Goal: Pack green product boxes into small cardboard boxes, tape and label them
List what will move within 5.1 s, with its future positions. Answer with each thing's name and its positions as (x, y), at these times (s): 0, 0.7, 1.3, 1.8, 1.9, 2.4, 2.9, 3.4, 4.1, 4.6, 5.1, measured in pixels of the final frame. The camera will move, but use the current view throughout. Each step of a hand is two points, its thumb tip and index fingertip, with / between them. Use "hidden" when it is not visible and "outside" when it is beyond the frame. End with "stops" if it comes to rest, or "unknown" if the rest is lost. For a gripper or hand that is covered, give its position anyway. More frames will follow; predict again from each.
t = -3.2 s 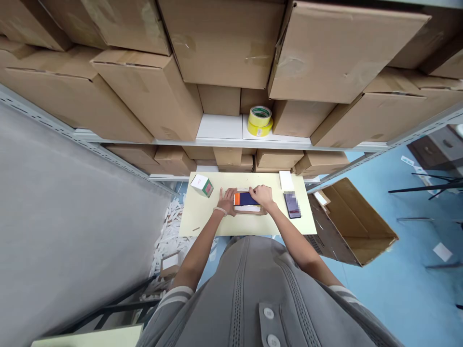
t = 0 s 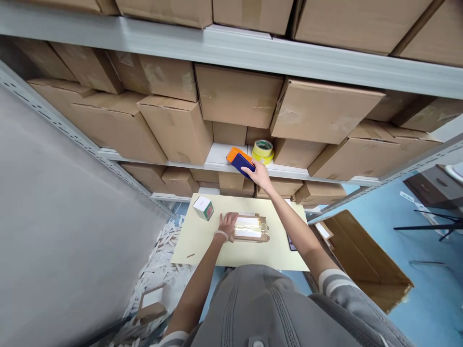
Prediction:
orange and blue tape dispenser: (242, 162) (230, 151) (234, 154) stops
small brown cardboard box: (248, 227) (248, 227) (249, 227) (248, 225) (248, 225) (250, 228) (254, 219) (251, 224) (251, 227) (236, 233) outside
left hand: (231, 244)/(237, 215) (230, 244)/(237, 215) (232, 244)/(237, 215) (237, 221)/(225, 211) (236, 220)/(221, 214) (232, 215)/(233, 223) (224, 214)/(229, 218) (226, 220)/(228, 220) (232, 229)/(229, 225) (212, 254)/(206, 242) outside
right hand: (242, 167)/(247, 168) (228, 157)/(232, 155) (256, 192)/(258, 189) (265, 225)/(264, 222) (266, 226)/(263, 224) (270, 224)/(263, 224) (285, 221)/(277, 223) (279, 224)/(270, 223) (276, 226)/(267, 226) (265, 216)/(252, 216) (203, 304)/(190, 310)

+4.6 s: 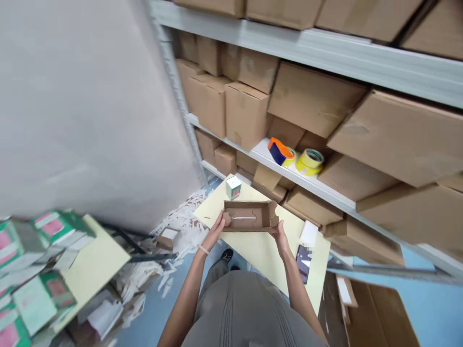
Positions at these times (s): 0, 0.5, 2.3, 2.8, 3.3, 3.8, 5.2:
small brown cardboard box: (249, 217) (167, 275) outside outside outside outside outside
left hand: (224, 219)/(223, 210) (120, 332)/(124, 306) outside outside unknown
right hand: (282, 219)/(270, 214) (202, 244)/(192, 245) outside/(8, 301) outside/(22, 310) outside/(16, 308) outside/(8, 307) outside/(2, 310)

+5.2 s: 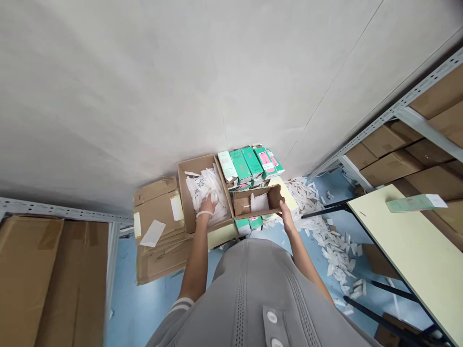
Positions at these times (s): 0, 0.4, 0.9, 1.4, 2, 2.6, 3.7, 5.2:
small brown cardboard box: (257, 202) (257, 203) (257, 203) (257, 202) (259, 203) (257, 202) (265, 207) outside
white packing paper piece: (259, 202) (260, 203) (259, 203) (259, 202) (261, 203) (260, 203) (272, 208) outside
white packing paper strip: hidden hidden (221, 215) (206, 192) (227, 200) (247, 207) (255, 206) (451, 258)
left hand: (217, 202)/(211, 195) (224, 211)/(222, 208) (229, 217)/(227, 214) (210, 191)/(213, 190) (255, 209)/(258, 193) (240, 206)/(237, 190) (253, 209)/(247, 191) (449, 247)/(444, 241)
right hand: (281, 201)/(278, 197) (281, 201)/(278, 197) (280, 201)/(278, 197) (280, 201)/(278, 196) (280, 200)/(280, 195) (280, 200)/(280, 196) (297, 212)/(288, 212) outside

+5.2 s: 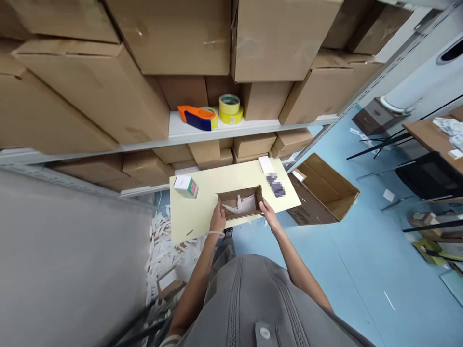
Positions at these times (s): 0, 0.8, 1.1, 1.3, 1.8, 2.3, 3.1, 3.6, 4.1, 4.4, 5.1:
small brown cardboard box: (240, 205) (243, 185) (243, 186) (243, 186) (242, 187) (242, 186) stops
green product box with pink label: (187, 186) (187, 186) (187, 186) (187, 186) (187, 184) (187, 186) (249, 178) (251, 175) (246, 179) (246, 173) (254, 152)
white packing paper piece: (247, 203) (246, 186) (246, 186) (245, 188) (245, 188) (245, 188) hidden hidden hidden hidden hidden
white packing paper strip: (231, 208) (236, 192) (234, 192) (233, 193) (233, 193) (233, 193) hidden hidden hidden hidden hidden
left hand: (222, 207)/(220, 199) (235, 195)/(225, 180) (232, 195)/(223, 182) (227, 193)/(216, 181) (192, 183)/(181, 173) (183, 189)/(162, 184) (238, 184)/(230, 183) (239, 185)/(233, 184) (234, 189)/(231, 188) (231, 189)/(228, 184) (225, 203)/(230, 185)
right hand: (259, 201)/(259, 194) (256, 187)/(258, 176) (257, 185)/(260, 177) (259, 182)/(263, 173) (253, 179)/(256, 169) (256, 179)/(257, 171) (260, 173)/(257, 175) (260, 174)/(257, 174) (249, 180)/(250, 179) (250, 178)/(250, 175) (257, 187)/(257, 177)

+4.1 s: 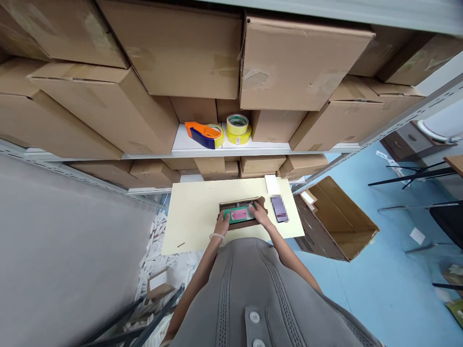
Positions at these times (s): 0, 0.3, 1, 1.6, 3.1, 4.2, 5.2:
orange and blue tape dispenser: (204, 135) (204, 135) (204, 135) (204, 135) (204, 135) (201, 135) (245, 190)
small brown cardboard box: (242, 213) (241, 213) (240, 211) (240, 215) (236, 202) (230, 203) (231, 202)
left hand: (230, 212)/(228, 209) (227, 213)/(226, 206) (219, 227)/(228, 207) (228, 232)/(226, 211) (222, 202)/(223, 187) (230, 211)/(228, 197) (231, 211)/(228, 198)
right hand: (249, 205)/(250, 202) (250, 204)/(251, 199) (255, 216)/(257, 203) (251, 231)/(249, 211) (245, 203)/(247, 200) (201, 139)/(203, 132) (250, 178)/(259, 186)

